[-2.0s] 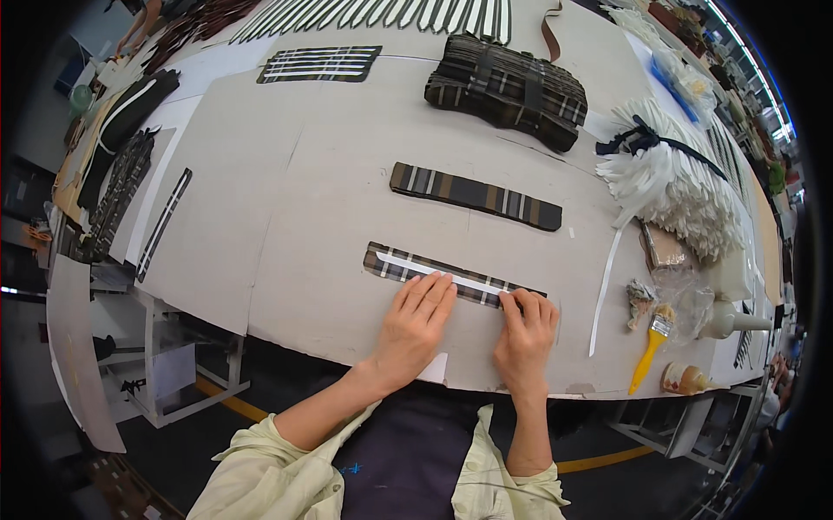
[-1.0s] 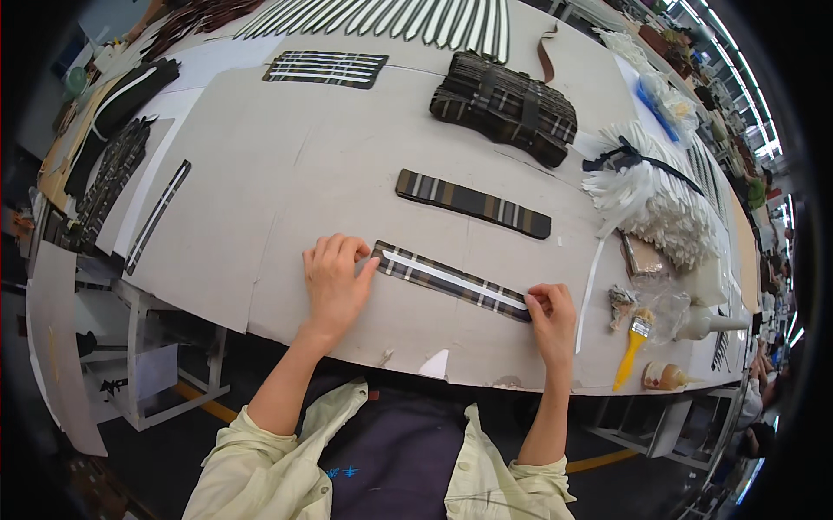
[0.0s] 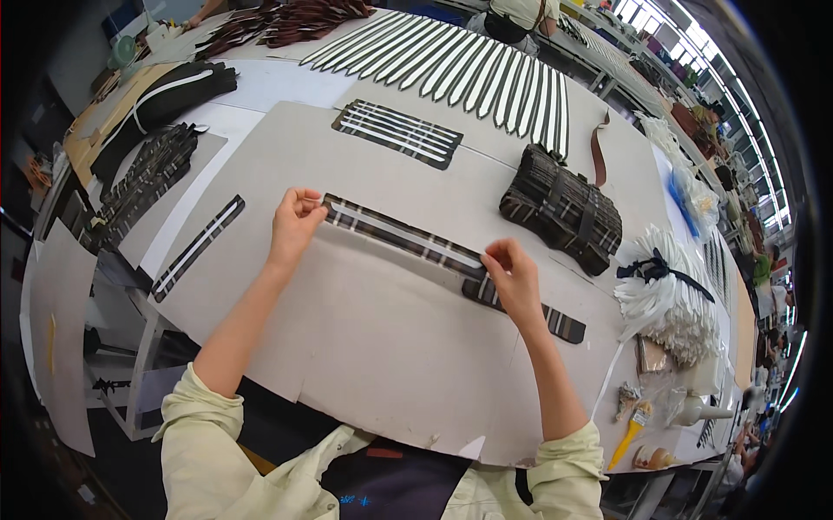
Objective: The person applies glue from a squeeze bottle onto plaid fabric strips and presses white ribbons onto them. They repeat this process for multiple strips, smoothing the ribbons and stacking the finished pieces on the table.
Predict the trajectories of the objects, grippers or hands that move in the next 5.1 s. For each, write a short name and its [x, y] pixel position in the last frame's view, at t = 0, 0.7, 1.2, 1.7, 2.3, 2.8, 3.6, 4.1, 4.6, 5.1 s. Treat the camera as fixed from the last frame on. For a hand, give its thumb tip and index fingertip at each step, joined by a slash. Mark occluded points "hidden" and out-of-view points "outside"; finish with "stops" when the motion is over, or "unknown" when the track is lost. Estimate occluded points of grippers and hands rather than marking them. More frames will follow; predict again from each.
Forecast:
plaid fabric strip with white ribbon: [404, 237] [388, 153] [390, 151] stops
plaid fabric strip: [541, 315] [541, 315] [541, 315] [541, 315] [541, 315] [545, 320] [639, 390] [546, 417] [520, 385] [517, 382]
left hand: [325, 208]/[317, 198] [326, 129]/[319, 121] [328, 130]/[322, 122] [314, 123]/[305, 116] [399, 248]/[402, 248] [459, 289]/[467, 280] [469, 301]/[476, 277] [480, 372]/[483, 354] [440, 350]/[440, 337] [447, 344]/[446, 329]
right hand: [486, 258]/[491, 253] [448, 164]/[452, 162] [452, 164]/[454, 161] [446, 188]/[442, 181] [492, 304]/[497, 300] [489, 282]/[492, 280] [673, 396]/[677, 388] [492, 390]/[499, 383] [634, 443]/[633, 435] [659, 468]/[663, 447]

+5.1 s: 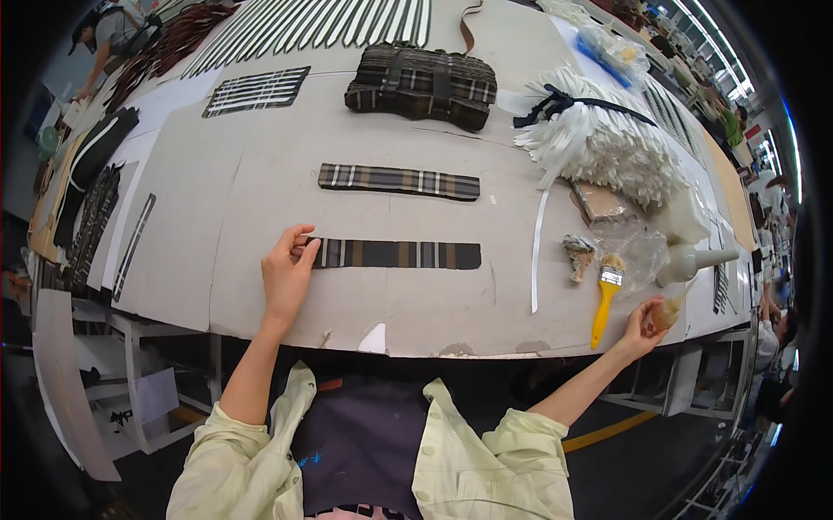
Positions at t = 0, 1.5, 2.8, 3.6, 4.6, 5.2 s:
amber glue squeeze bottle: [664, 315] [358, 292] [468, 312] [583, 314] [653, 327] [653, 327]
left hand: [318, 242]/[314, 228] [308, 284]/[309, 266] [301, 282]/[305, 265] [297, 280]/[299, 259] [277, 256]/[280, 245] [469, 275]/[475, 272]
right hand: [669, 335]/[665, 310] [339, 302]/[376, 267] [464, 314]/[483, 292] [579, 319]/[593, 317] [540, 242]/[549, 241] [517, 246]/[533, 246]

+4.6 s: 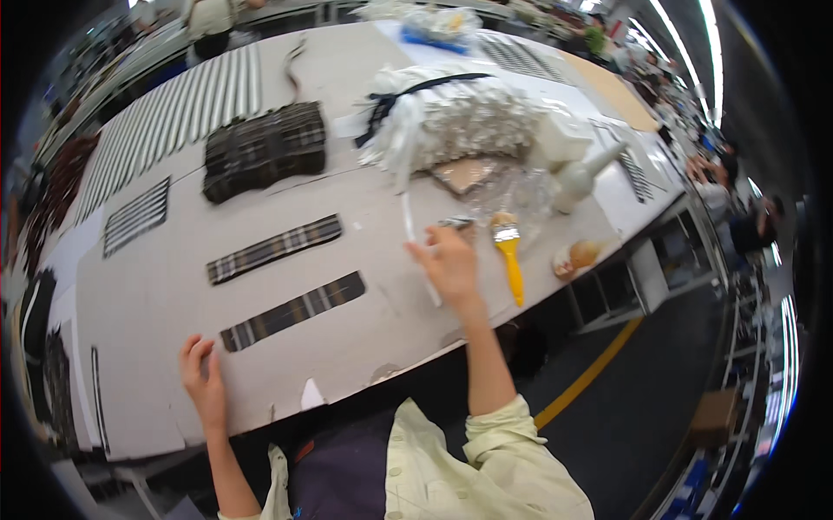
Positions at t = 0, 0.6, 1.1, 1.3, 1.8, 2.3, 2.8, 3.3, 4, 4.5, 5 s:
thin white ribbon: [413, 238] [404, 247] [388, 237] [376, 281] [395, 317] [343, 347] [293, 337] [288, 315] [286, 315] stops
left hand: [209, 357]/[207, 347] [359, 304]/[365, 299] [371, 290]/[378, 286] [390, 298]/[398, 295] [385, 352]/[382, 358] [307, 363]/[311, 367] [235, 357]/[238, 358] [234, 344]/[235, 346] stops
right hand: [420, 240]/[431, 234] [398, 255]/[414, 247] [397, 269]/[401, 268] [401, 307]/[402, 305] [380, 327]/[370, 322] [388, 319]/[377, 313] [365, 302]/[364, 302] [363, 282]/[366, 282] stops

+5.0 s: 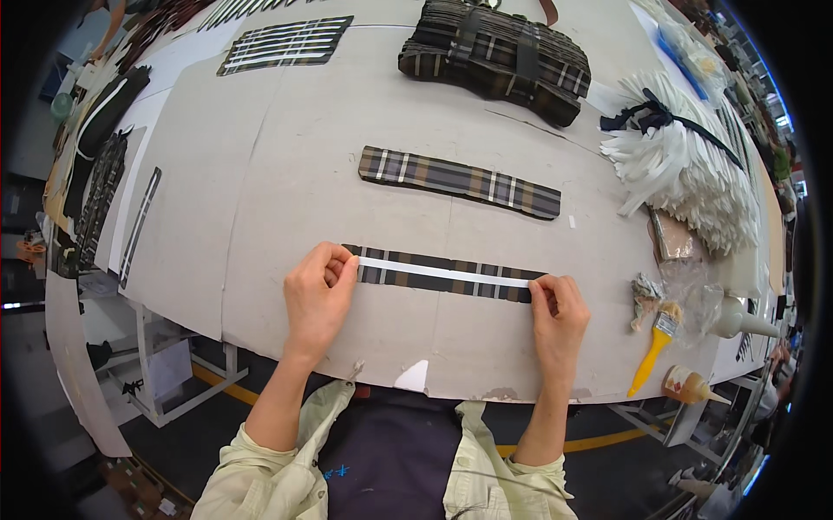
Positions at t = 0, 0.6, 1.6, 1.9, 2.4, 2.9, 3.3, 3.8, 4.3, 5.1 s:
plaid fabric strip: [445, 274] [445, 274] [445, 274] [445, 274] [445, 274] [445, 274] [445, 274] [445, 274] [449, 266] [290, 105]
thin white ribbon: [442, 273] [449, 274] [452, 277] [443, 274] [443, 274] [443, 274] [443, 274] [443, 274] [448, 271] [281, 102]
left hand: [353, 260]/[347, 264] [348, 258]/[342, 253] [480, 313]/[506, 284] [489, 314]/[511, 286] [495, 314]/[511, 285] [359, 312]/[373, 278] [354, 295]/[367, 263] [349, 278]/[361, 255] [349, 257]/[339, 252] [218, 113]/[213, 109]
right hand: [536, 285]/[540, 286] [533, 283]/[537, 288] [530, 283]/[535, 287] [556, 288]/[558, 284] [539, 306]/[538, 286] [456, 313]/[441, 280] [410, 289]/[394, 255] [492, 302]/[488, 276] [547, 278]/[554, 275] [375, 95]/[383, 94]

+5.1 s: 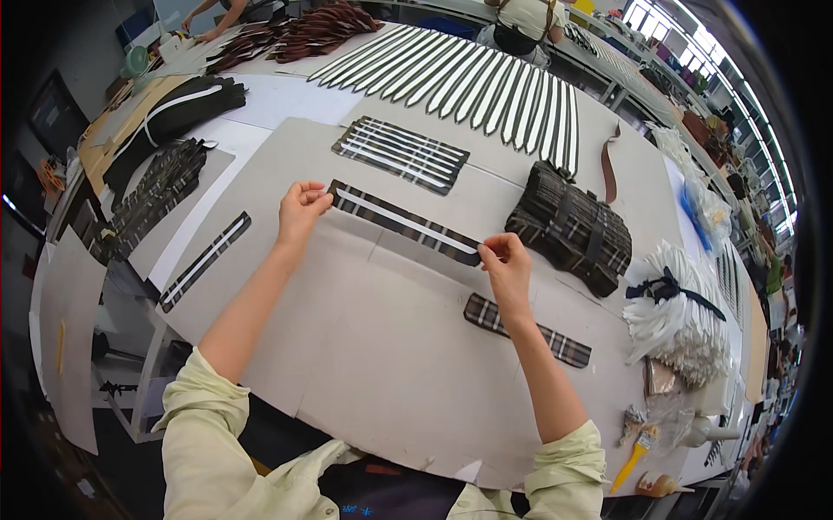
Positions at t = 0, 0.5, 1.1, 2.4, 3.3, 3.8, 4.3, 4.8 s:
plaid fabric strip: [405, 224] [383, 177] [386, 183] [383, 177] stops
thin white ribbon: [405, 222] [383, 174] [386, 179] [385, 173] stops
left hand: [328, 195]/[321, 186] [319, 154]/[312, 147] [322, 156]/[315, 147] [324, 173]/[331, 165] [416, 202]/[419, 194] [422, 197]/[420, 192] stops
right hand: [480, 246]/[486, 246] [443, 191]/[446, 190] [462, 196]/[466, 187] [438, 216]/[435, 207] [452, 184]/[454, 183] stops

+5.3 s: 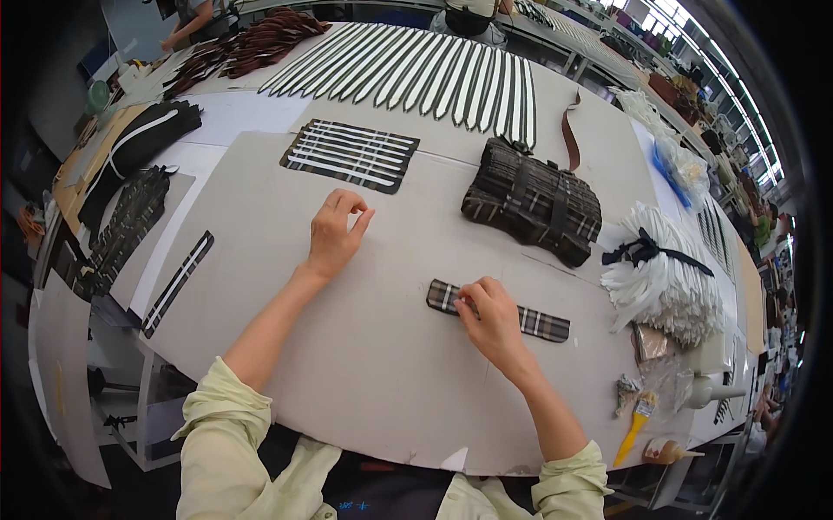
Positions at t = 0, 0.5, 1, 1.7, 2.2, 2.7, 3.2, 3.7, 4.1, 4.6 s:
plaid fabric strip: [521, 320] [498, 303] [583, 397] [481, 384] stops
amber glue squeeze bottle: [664, 451] [664, 451] [664, 451] [664, 451] [663, 440] [577, 435] [495, 433] [453, 448] [479, 453] [513, 462]
left hand: [369, 213]/[361, 210] [436, 311]/[439, 301] [523, 390]/[520, 358] [408, 358]/[408, 346] [404, 348]/[405, 334] [393, 370]/[392, 355] [401, 403]/[406, 382] [401, 405]/[403, 381] [398, 405]/[401, 381] [394, 402]/[399, 380]
right hand: [460, 304]/[463, 295] [487, 284]/[486, 286] [567, 391]/[572, 386] [654, 440]/[649, 424] [665, 455]/[665, 437] [572, 451]/[596, 411] [465, 440]/[518, 409] [421, 458]/[469, 431] [455, 449]/[498, 436] [490, 459]/[532, 450]

